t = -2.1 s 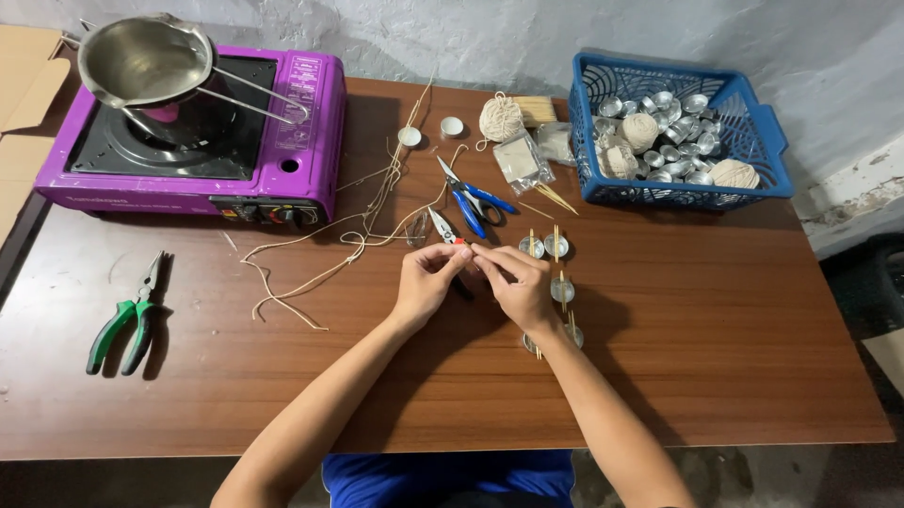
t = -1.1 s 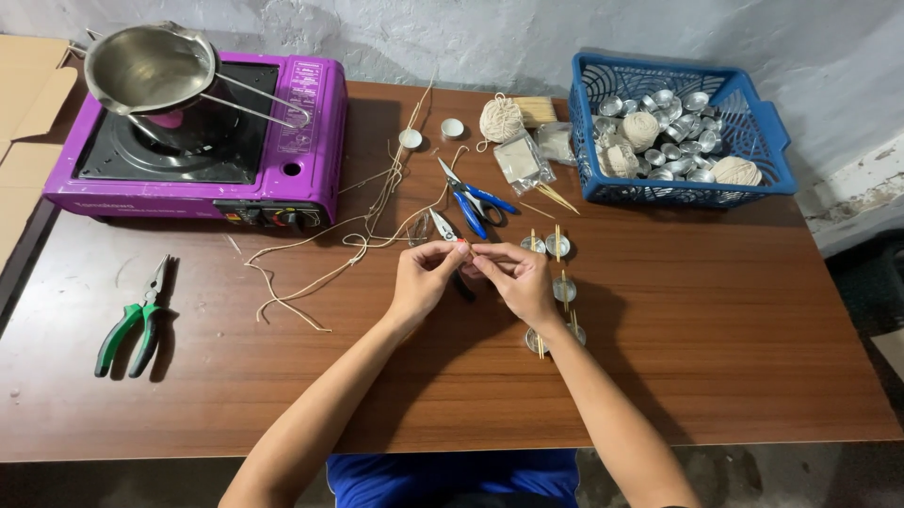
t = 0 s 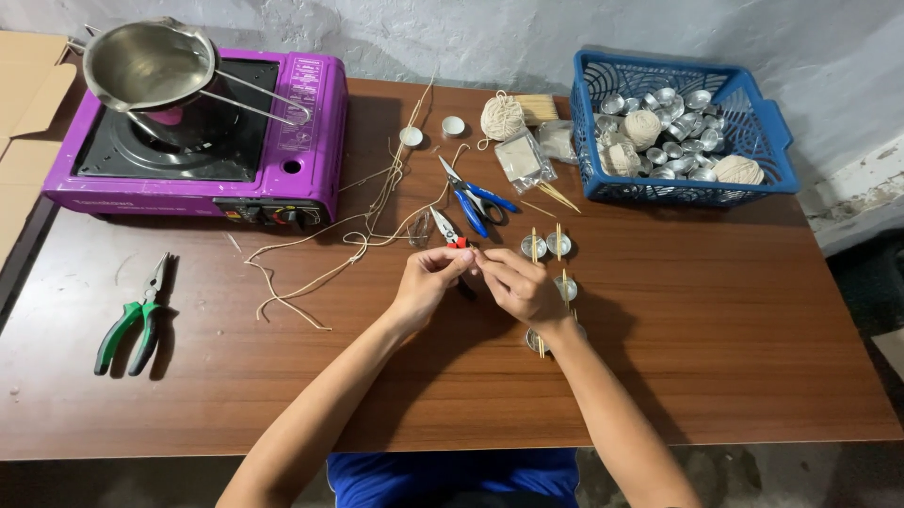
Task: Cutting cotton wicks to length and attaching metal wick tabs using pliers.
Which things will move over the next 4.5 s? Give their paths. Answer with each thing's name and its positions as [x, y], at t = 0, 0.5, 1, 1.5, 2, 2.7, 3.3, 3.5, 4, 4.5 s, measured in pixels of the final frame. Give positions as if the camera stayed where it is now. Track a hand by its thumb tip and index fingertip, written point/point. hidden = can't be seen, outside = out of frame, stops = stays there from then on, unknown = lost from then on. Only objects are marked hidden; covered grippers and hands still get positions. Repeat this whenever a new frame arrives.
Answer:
right hand: [479, 261]/[473, 265] [478, 258]/[474, 244] [476, 256]/[474, 247] [477, 257]/[474, 252] [476, 259]/[473, 251] [482, 255]/[470, 244] [486, 254]/[472, 243] [491, 251]/[475, 239] [490, 249]/[477, 240] [484, 257]/[473, 249]

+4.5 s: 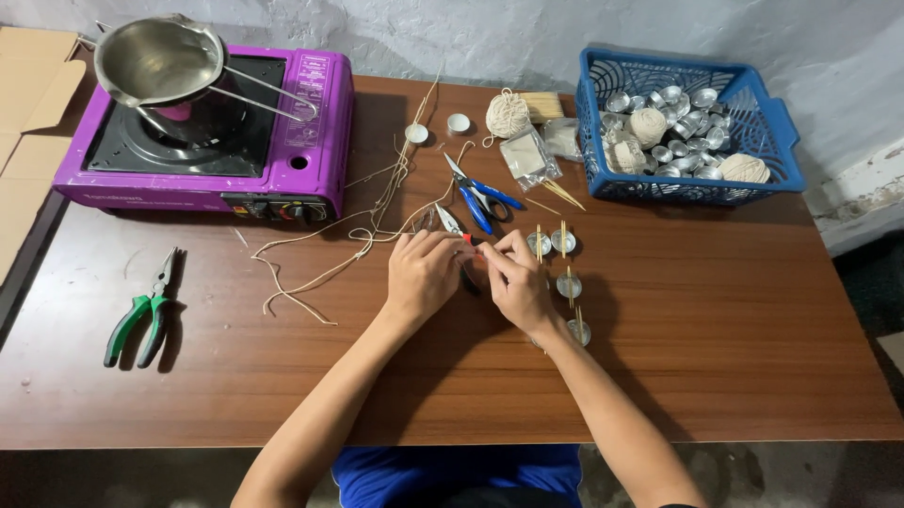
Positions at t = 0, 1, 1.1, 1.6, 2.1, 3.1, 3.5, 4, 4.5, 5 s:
short cotton wick piece: [473, 247] [462, 275] [462, 275] [470, 265] [472, 263] [470, 234] [487, 217] [470, 217] stops
left hand: [469, 248]/[467, 251] [464, 268]/[461, 264] [464, 269]/[461, 264] [463, 269]/[466, 254] [465, 269]/[468, 249] [465, 239]/[463, 219] [483, 222]/[476, 199] [471, 224]/[451, 212] [465, 225]/[436, 215] [469, 222]/[434, 219]
right hand: [490, 254]/[479, 246] [472, 272]/[468, 272] [470, 275]/[467, 276] [484, 266]/[477, 260] [482, 264]/[474, 260] [477, 236]/[473, 231] [493, 221]/[489, 217] [485, 218]/[473, 215] stops

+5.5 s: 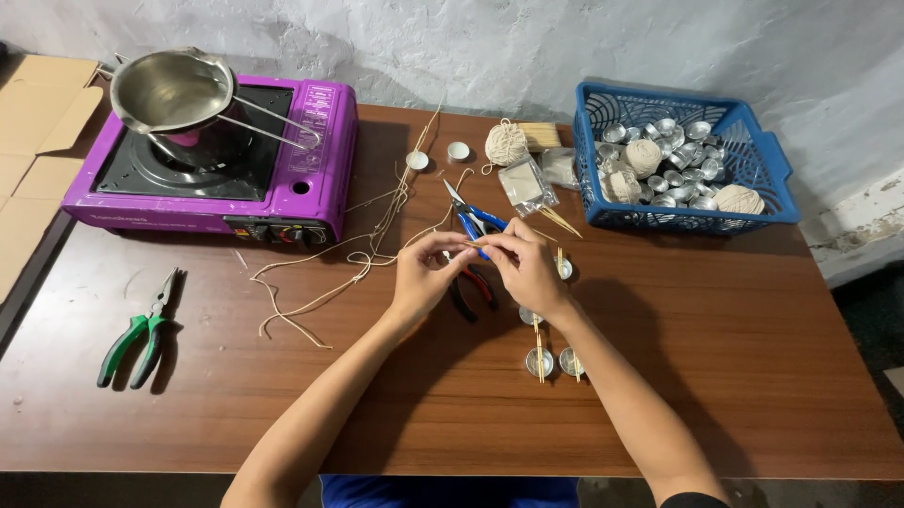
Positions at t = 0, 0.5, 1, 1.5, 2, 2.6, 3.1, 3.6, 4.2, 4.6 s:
short cotton wick piece: [475, 246] [477, 240] [477, 239] [473, 246] [471, 245] [473, 246] [467, 240] [465, 243] [466, 244] [425, 214]
left hand: [478, 253]/[468, 238] [481, 252]/[478, 246] [477, 249]/[470, 233] [478, 252]/[468, 241] [473, 251]/[468, 244] [472, 243]/[467, 241] [472, 240]/[466, 238] [467, 246]/[461, 242] [466, 246]/[460, 243] [430, 218]/[429, 206]
right hand: [483, 245]/[476, 244] [485, 244]/[476, 238] [487, 246]/[480, 235] [478, 252]/[471, 238] [481, 252]/[473, 239] [478, 247]/[473, 235] [482, 247]/[468, 242] [478, 250]/[468, 240] [477, 254]/[467, 241] [446, 303]/[478, 282]

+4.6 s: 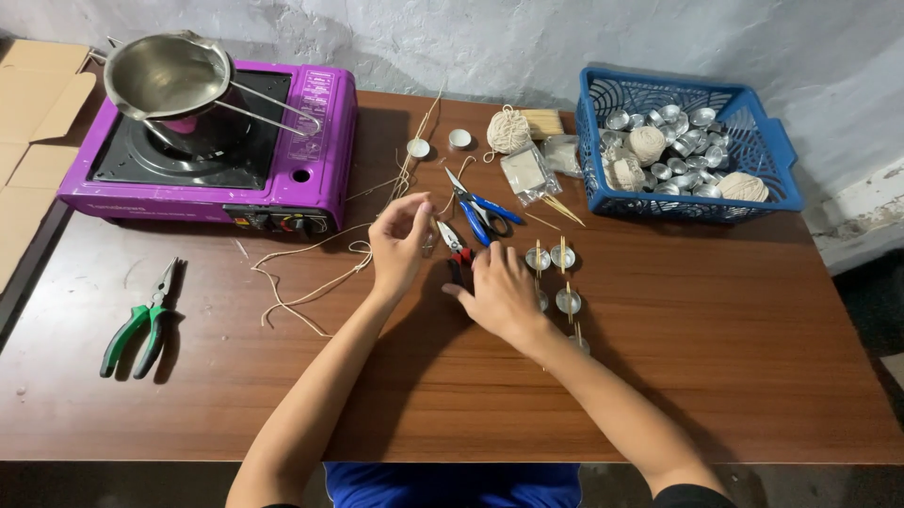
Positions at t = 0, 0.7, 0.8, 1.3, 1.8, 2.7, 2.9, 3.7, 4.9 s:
red and black handled pliers: [462, 254] [491, 254] [499, 258] [497, 258] [495, 259] [501, 260] stops
short cotton wick piece: [428, 202] [449, 207] [454, 210] [459, 222] [462, 220] [467, 223] stops
left hand: [433, 205]/[432, 194] [441, 213]/[434, 190] [445, 217]/[437, 194] [458, 225]/[448, 204] [460, 225]/[443, 199] [462, 232]/[468, 223] [463, 231]/[469, 222] [464, 237]/[468, 226] [464, 237]/[469, 229]
right hand: [449, 291]/[481, 270] [501, 273]/[506, 287] [508, 276]/[513, 290] [506, 279]/[514, 287] [492, 271]/[507, 279] [497, 272]/[513, 287] stops

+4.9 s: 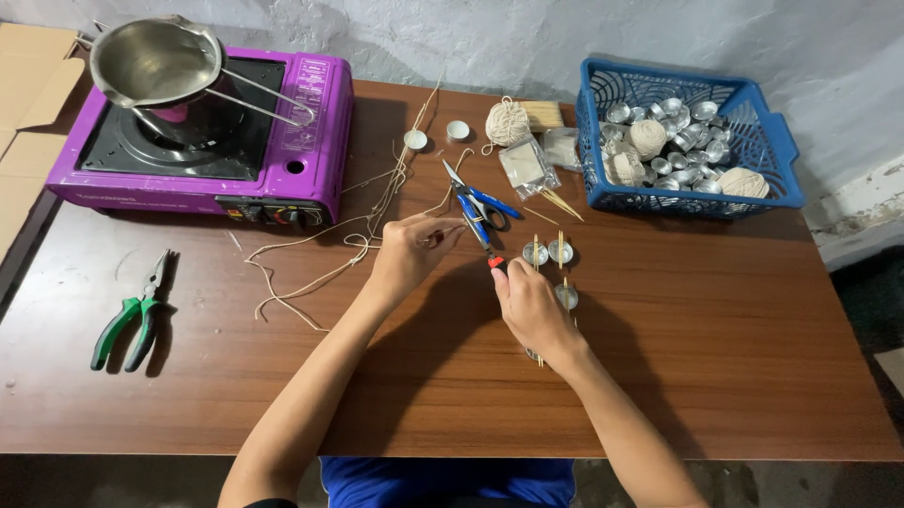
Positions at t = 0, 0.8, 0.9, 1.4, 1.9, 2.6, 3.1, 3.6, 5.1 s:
right hand: [492, 273]/[509, 289] [496, 273]/[512, 288] [496, 272]/[509, 290] [494, 271]/[507, 285] [490, 274]/[508, 283] [493, 270]/[501, 273] stops

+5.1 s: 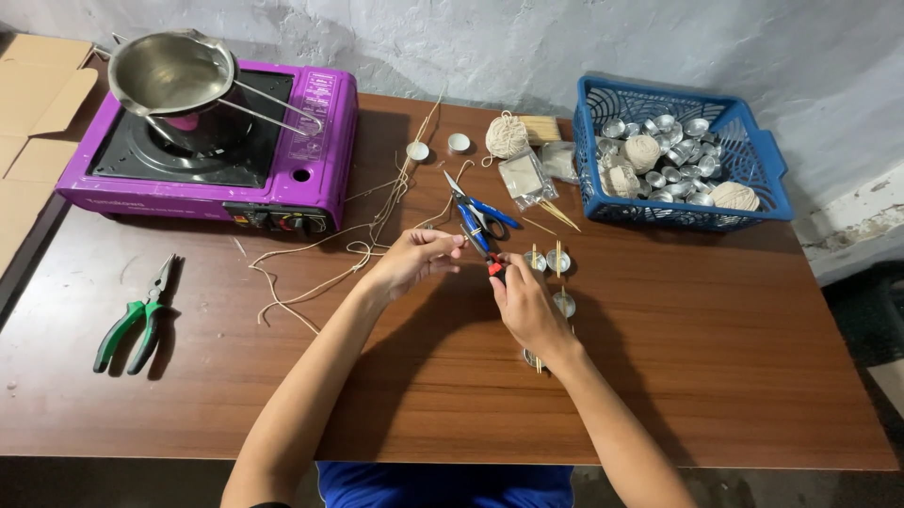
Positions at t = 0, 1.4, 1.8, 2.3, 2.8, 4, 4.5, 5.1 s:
red and black handled pliers: [494, 267] [494, 269] [491, 269] [493, 269] [495, 266] [493, 267] [491, 267] [472, 283]
short cotton wick piece: [463, 240] [465, 228] [465, 229] [465, 233] [464, 225] [467, 229] [466, 229] [450, 207]
left hand: [461, 239]/[464, 242] [455, 236]/[458, 234] [454, 238]/[457, 236] [457, 236]/[456, 239] [457, 235]/[460, 227] [466, 233]/[467, 232] [467, 231]/[466, 231] [446, 211]/[447, 209]
right hand: [488, 278]/[503, 281] [491, 280]/[501, 295] [489, 280]/[499, 295] [489, 281]/[501, 293] [494, 277]/[499, 291] [487, 277]/[500, 288] [485, 279]/[498, 287] [471, 302]/[487, 302]

